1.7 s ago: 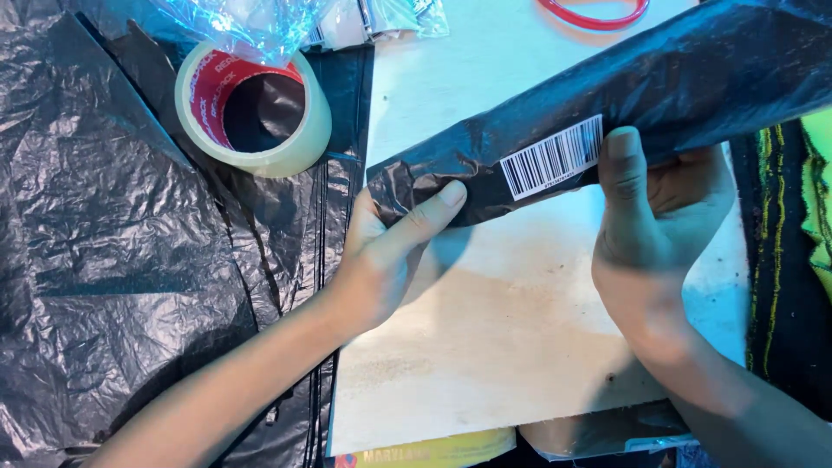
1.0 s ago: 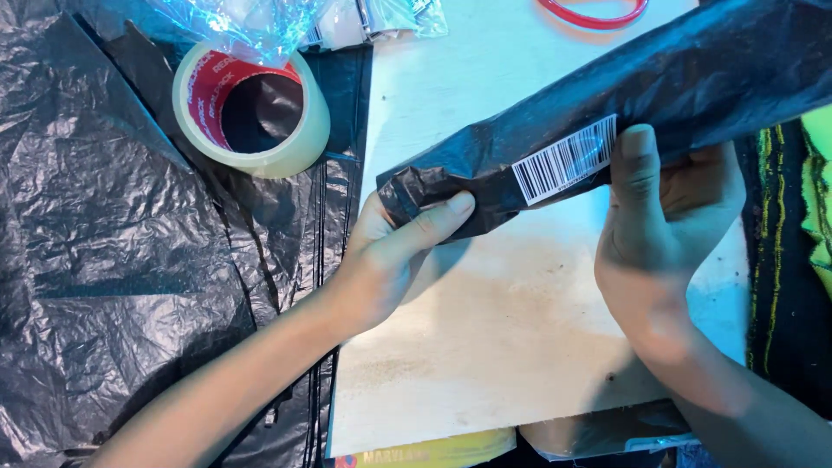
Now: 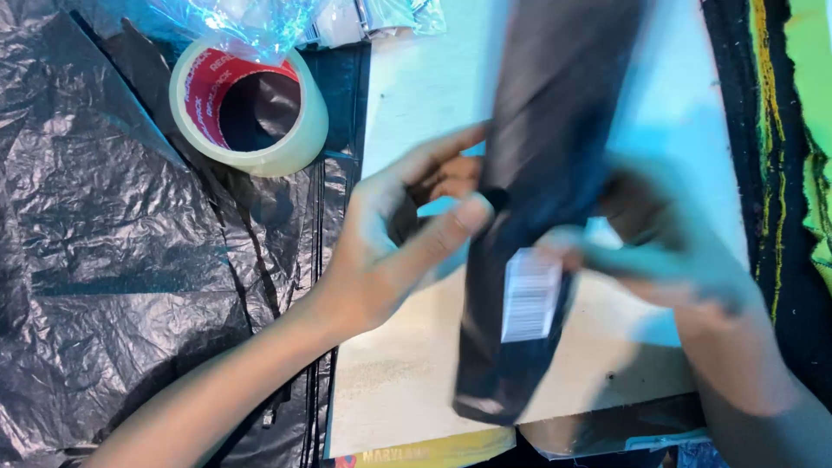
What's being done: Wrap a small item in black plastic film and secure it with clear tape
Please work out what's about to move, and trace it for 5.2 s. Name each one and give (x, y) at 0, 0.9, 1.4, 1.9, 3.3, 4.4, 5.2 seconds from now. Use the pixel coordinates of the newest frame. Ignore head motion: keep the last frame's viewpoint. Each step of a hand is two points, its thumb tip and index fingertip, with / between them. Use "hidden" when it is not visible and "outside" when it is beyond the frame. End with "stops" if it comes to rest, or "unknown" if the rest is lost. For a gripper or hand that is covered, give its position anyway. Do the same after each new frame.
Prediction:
black plastic-wrapped package with barcode: (539, 195) (475, 250) (477, 258) (472, 277) (374, 125) (359, 103) (374, 120)
left hand: (476, 214)/(478, 127) (447, 164)/(462, 147) (455, 177)/(437, 125) (470, 200)/(432, 140) (342, 114)/(301, 80) (277, 92)/(267, 79) (310, 102)/(287, 72)
right hand: (547, 253)/(542, 209) (483, 276)/(459, 228) (486, 284)/(465, 243) (482, 295)/(469, 269) (587, 224)/(563, 183) (606, 129)/(638, 97) (560, 223)/(564, 137)

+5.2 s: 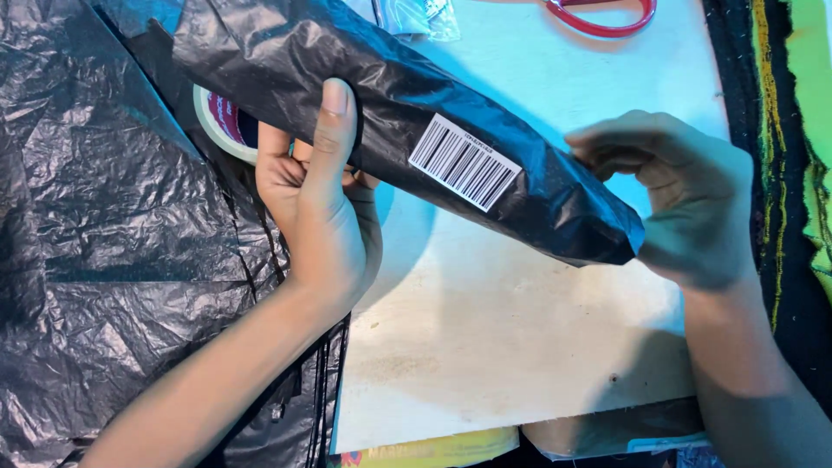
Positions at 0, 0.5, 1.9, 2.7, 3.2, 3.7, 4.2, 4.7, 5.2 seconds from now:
black plastic-wrapped package with barcode: (397, 120) (431, 146) (423, 154) (531, 175) (502, 200) (570, 237) (567, 219) (560, 202) (559, 207)
left hand: (338, 100)/(315, 72) (379, 121)/(359, 84) (346, 162)/(372, 141) (473, 213)/(452, 107) (442, 151)/(455, 144) (500, 226)/(461, 127) (458, 174)/(445, 181) (436, 152)/(438, 170) (467, 179)/(450, 203)
right hand: (573, 225)/(579, 142) (536, 234)/(557, 167) (717, 78)/(711, 66) (559, 158)/(567, 202) (545, 197)/(546, 226) (602, 221)/(574, 212) (610, 216)/(580, 175) (604, 203)/(581, 153) (608, 208)/(582, 157)

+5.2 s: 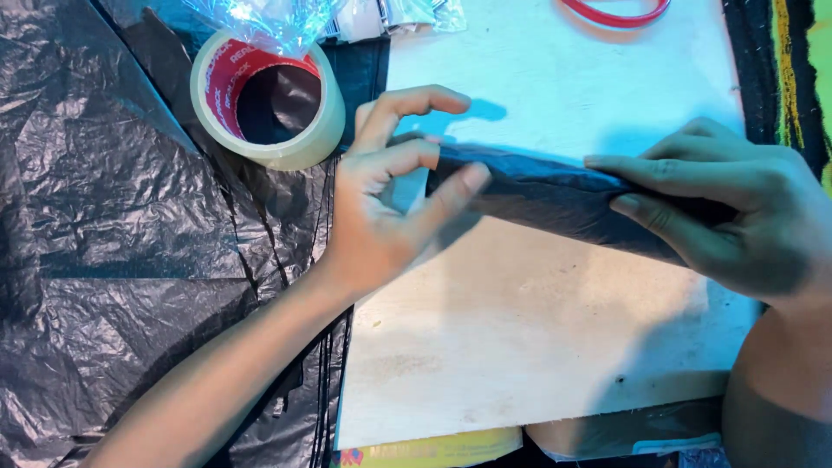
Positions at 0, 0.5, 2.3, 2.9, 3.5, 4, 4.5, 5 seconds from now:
black plastic-wrapped package with barcode: (572, 202) (573, 226) (513, 179) stops
roll of clear tape with red core: (266, 99) (266, 99) (266, 99) (266, 99) (266, 99) (266, 99) (266, 99) (249, 75)
left hand: (477, 172)/(459, 197) (402, 140)/(394, 153) (498, 217)/(508, 187) (492, 224)/(512, 182) (500, 221)/(513, 178) (501, 222)/(521, 182) (495, 234)/(502, 206) (487, 236)/(478, 220)
right hand: (622, 203)/(595, 150) (594, 206)/(562, 194) unknown

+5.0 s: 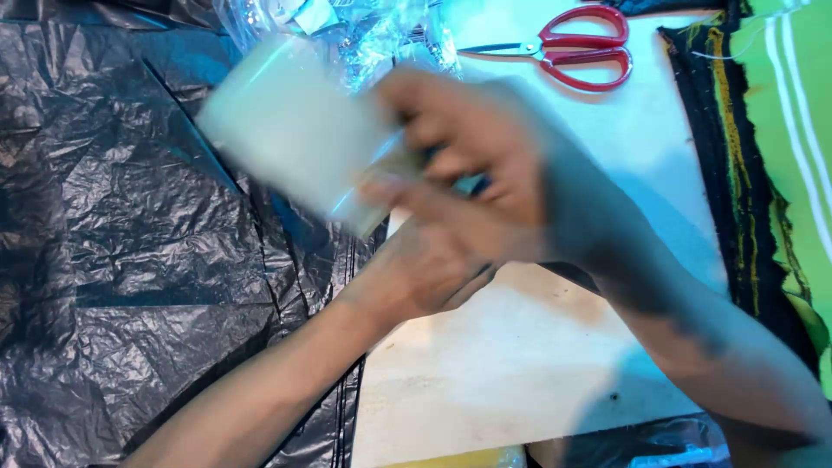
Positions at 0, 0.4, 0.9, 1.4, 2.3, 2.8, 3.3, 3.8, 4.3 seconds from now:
roll of clear tape with red core: (302, 130) (502, 72) (488, 99) (469, 111) (464, 122) (457, 114) (453, 130) (447, 130) (464, 134)
left hand: (490, 265)/(481, 251) (501, 258)/(517, 223) (473, 215)/(448, 155) (455, 161)/(435, 112) (459, 184)/(417, 91) (464, 187)/(388, 87) (444, 173)/(410, 90) (422, 161)/(416, 97) (452, 187)/(443, 112)
right hand: (377, 187)/(364, 150) (498, 134)/(518, 98) (517, 139)/(493, 101) (479, 148)/(473, 92) (461, 159)/(477, 181) (487, 163)/(478, 162) (471, 160)/(479, 175) (460, 179)/(466, 167) (477, 168)/(451, 165)

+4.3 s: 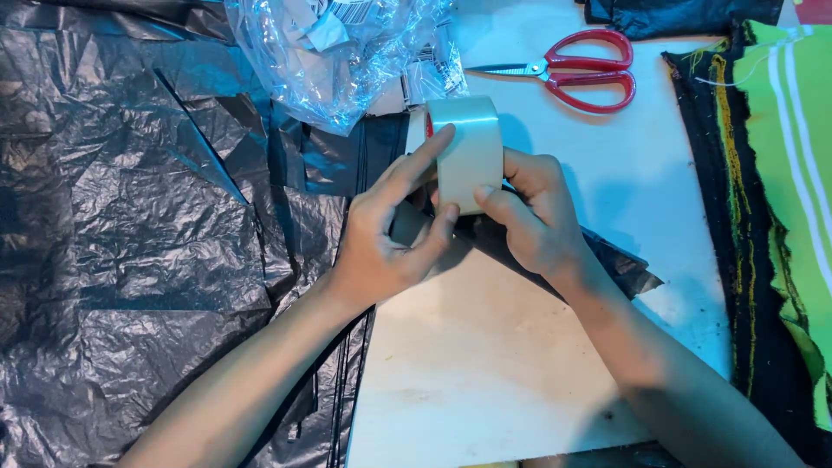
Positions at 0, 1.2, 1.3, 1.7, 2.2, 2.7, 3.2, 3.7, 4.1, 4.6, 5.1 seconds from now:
black plastic-wrapped package with barcode: (514, 241) (514, 241) (514, 241) (514, 241) (514, 241) (514, 241) (514, 241) (526, 241) (476, 139) (496, 178) (528, 180)
roll of clear tape with red core: (464, 153) (465, 144) (465, 141) (441, 121) (485, 116) (454, 141) (433, 105) (414, 104) (368, 105) (374, 108) (442, 176)
left hand: (450, 207)/(444, 134) (467, 217)/(465, 161) (463, 214)/(464, 160) (438, 211)/(445, 192) (429, 209)/(443, 165) (437, 202)/(437, 159) (430, 196)/(428, 166) (418, 198)/(409, 165) (399, 206)/(377, 185) (401, 203)/(384, 180) (419, 249)/(418, 208)
right hand: (476, 189)/(451, 183) (481, 196)/(471, 193) (478, 197)/(466, 186) (608, 150)/(540, 120) (448, 198)/(480, 164) (461, 208)/(444, 195) (528, 160)/(523, 117) (532, 242)/(538, 234) (540, 175)/(564, 151) (549, 232)/(541, 208) (508, 201)/(486, 169)

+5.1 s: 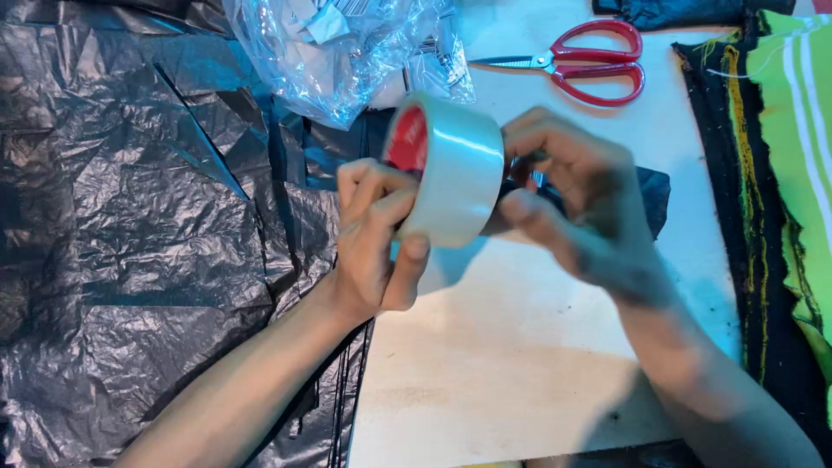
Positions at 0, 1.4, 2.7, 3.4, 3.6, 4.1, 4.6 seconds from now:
roll of clear tape with red core: (445, 169) (453, 244) (458, 239) stops
left hand: (421, 243)/(421, 202) (482, 307)/(442, 280) (479, 290)/(424, 281) stops
right hand: (512, 194)/(490, 161) (498, 284)/(451, 241) (498, 267)/(463, 262) (498, 272)/(465, 260) (494, 272)/(459, 259) (508, 270)/(467, 261) (505, 268)/(463, 256)

